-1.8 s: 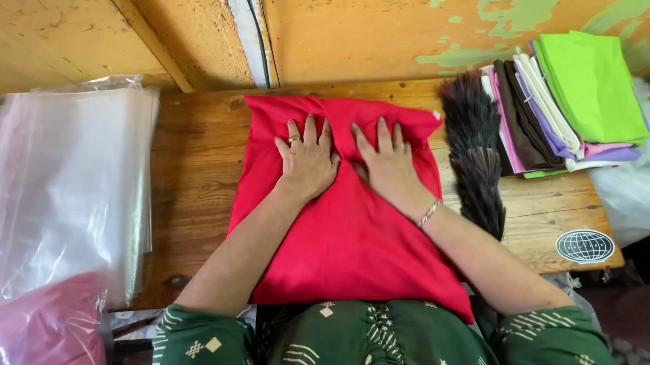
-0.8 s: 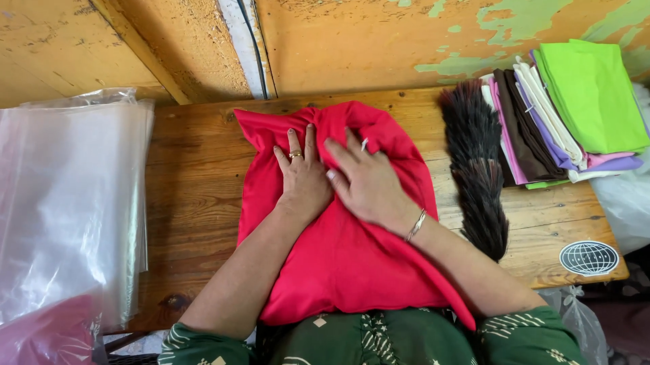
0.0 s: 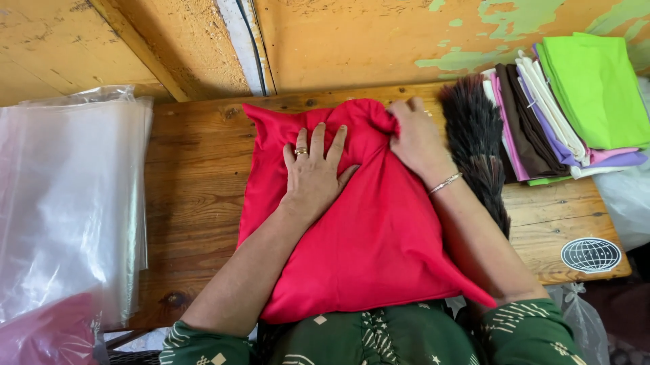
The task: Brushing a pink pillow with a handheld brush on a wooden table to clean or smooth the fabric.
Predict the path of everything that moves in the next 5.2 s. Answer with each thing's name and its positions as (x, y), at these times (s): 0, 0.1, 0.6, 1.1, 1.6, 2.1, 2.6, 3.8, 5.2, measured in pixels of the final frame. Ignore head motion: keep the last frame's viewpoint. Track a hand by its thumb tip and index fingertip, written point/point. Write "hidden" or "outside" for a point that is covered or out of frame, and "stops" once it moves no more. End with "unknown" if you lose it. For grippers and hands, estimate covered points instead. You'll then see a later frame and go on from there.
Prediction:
red pillow: (347, 208) (348, 206) (352, 217) (353, 209) (357, 202) (328, 193) (375, 214) (356, 178) (328, 220)
left hand: (356, 168)/(343, 127) (357, 170)/(330, 120) (353, 184)/(331, 137) (367, 178)/(332, 122) (336, 151)/(317, 133) (310, 185)/(296, 149) (355, 257)/(339, 235) (322, 172)/(323, 142) (383, 218)/(359, 171)
right hand: (393, 138)/(391, 112) (400, 130)/(417, 97) (370, 168)/(367, 145) (379, 130)/(400, 131) (423, 118)/(439, 97) (405, 242)/(395, 213) (460, 145)/(473, 102) (387, 149)/(402, 129) (319, 198)/(325, 185)

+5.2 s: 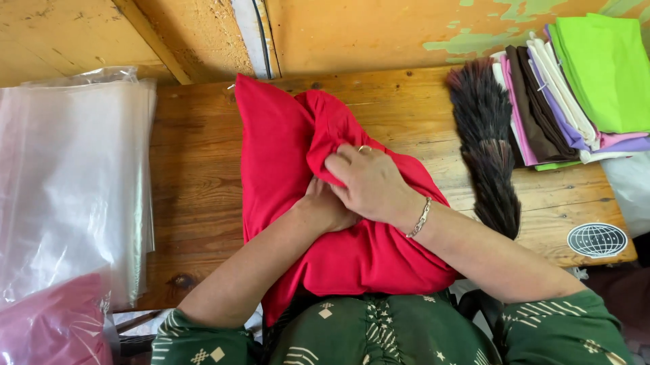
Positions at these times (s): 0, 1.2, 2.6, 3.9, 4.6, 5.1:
red pillow: (335, 203) (344, 187) (337, 204) (328, 207) stops
left hand: (391, 202)/(367, 155) (306, 145)/(298, 132) (392, 171)/(374, 125) (388, 198)/(377, 158) (357, 171)/(340, 133) (366, 179)/(349, 142)
right hand: (327, 180)/(333, 168) (426, 244)/(425, 213) (393, 78)/(419, 71) (335, 150)/(347, 151) (311, 159)/(319, 149) (336, 161)/(343, 151)

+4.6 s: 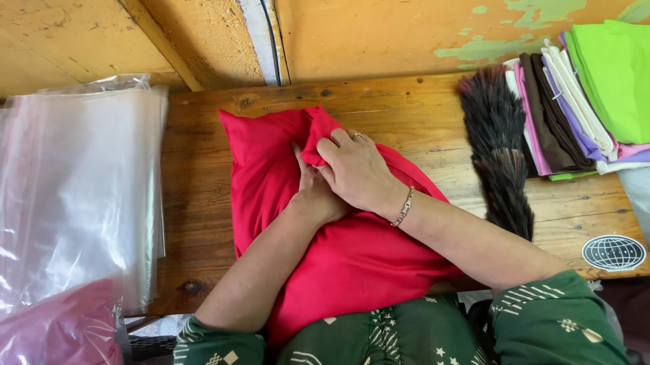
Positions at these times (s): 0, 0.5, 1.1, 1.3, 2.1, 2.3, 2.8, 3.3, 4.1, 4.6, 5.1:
red pillow: (330, 218) (334, 219) (350, 215) (344, 209) (394, 206) (392, 213) (375, 223) (355, 210) (334, 180) (330, 180) (338, 184)
left hand: (366, 179)/(350, 141) (375, 188)/(359, 150) (376, 178)/(362, 146) (345, 152)/(327, 109) (331, 155)/(299, 141) (368, 179)/(352, 141) (335, 174)/(333, 163) (388, 229)/(377, 183) (371, 179)/(363, 151) (361, 177)/(364, 167) (384, 214)/(369, 176)
right hand: (320, 166)/(328, 156) (345, 168)/(353, 159) (404, 126)/(406, 118) (419, 139)/(442, 107) (428, 154)/(432, 120) (378, 219)/(373, 182) (398, 195)/(393, 189) (414, 241)/(422, 211) (415, 245)/(395, 209) (403, 188)/(399, 180) (413, 207)/(402, 189)

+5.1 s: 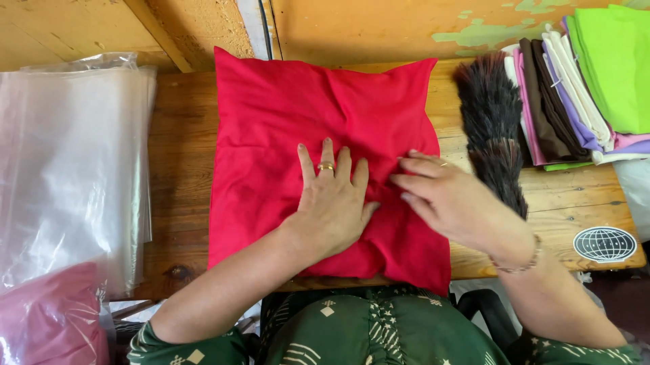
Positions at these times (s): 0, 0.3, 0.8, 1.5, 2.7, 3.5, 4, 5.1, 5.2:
red pillow: (327, 170) (313, 160) (317, 164) (388, 128) (364, 165) (351, 185) (344, 144) (352, 150) (353, 153)
left hand: (373, 202)/(359, 163) (375, 199)/(360, 143) (380, 200)/(353, 151) (291, 182)/(302, 163) (365, 189)/(349, 107) (348, 200)/(340, 124) (337, 192)/(308, 94) (361, 175)/(342, 87) (353, 150)/(349, 124)
right hand: (403, 194)/(392, 176) (380, 170)/(375, 151) (392, 158)/(384, 130) (425, 176)/(439, 165) (411, 165)/(393, 100) (374, 190)/(359, 134) (398, 188)/(404, 107) (393, 152)/(374, 91) (392, 144)/(379, 121)

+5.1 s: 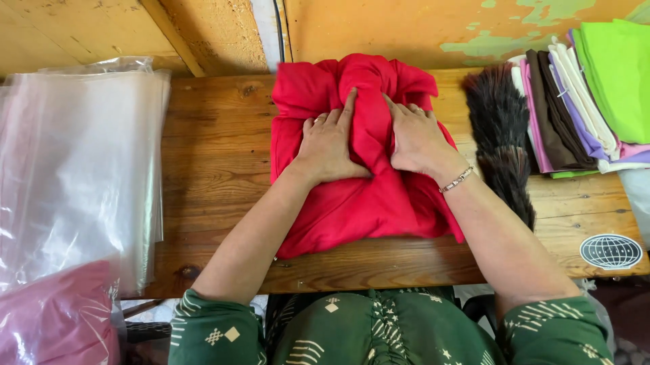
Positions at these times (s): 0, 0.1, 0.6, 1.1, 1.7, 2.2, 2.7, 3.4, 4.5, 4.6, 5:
red pillow: (361, 152) (362, 155) (360, 164) (356, 183) (355, 175) (329, 158) (383, 153) (380, 146) (362, 172) (361, 179) (370, 177)
left hand: (370, 177)/(353, 90) (362, 153)/(359, 127) (366, 146)/(318, 109) (368, 198)/(348, 184) (341, 144)/(331, 135) (359, 163)/(325, 124) (338, 115)/(312, 100) (330, 126)/(307, 113) (364, 169)/(347, 96) (354, 155)/(349, 133) (353, 140)/(329, 84)
right hand: (401, 155)/(384, 95) (399, 147)/(387, 125) (406, 191)/(412, 119) (446, 131)/(452, 108) (401, 137)/(391, 121) (367, 198)/(366, 142) (446, 130)/(475, 85) (458, 136)/(477, 106) (390, 167)/(377, 117) (394, 156)/(380, 125) (422, 150)/(429, 95)

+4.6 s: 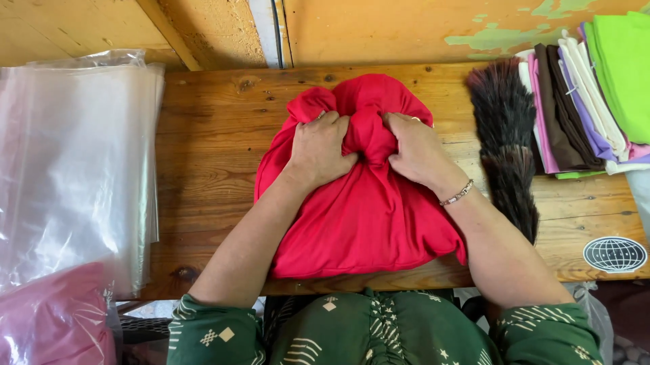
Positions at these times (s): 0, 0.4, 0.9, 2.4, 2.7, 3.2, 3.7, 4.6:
red pillow: (361, 180) (369, 180) (370, 192) (378, 171) (374, 174) (368, 185) (371, 176) (372, 146)
left hand: (353, 156)/(348, 133) (352, 142)/(328, 84) (367, 152)/(343, 148) (342, 155)/(319, 143) (353, 155)/(352, 135) (361, 158)/(347, 160) (374, 162)/(368, 102) (360, 146)/(352, 100)
right hand: (394, 157)/(380, 124) (424, 153)/(432, 95) (394, 151)/(394, 131) (428, 161)/(442, 131) (410, 153)/(406, 134) (395, 141)/(392, 122) (400, 164)/(397, 119) (403, 180)/(414, 144)

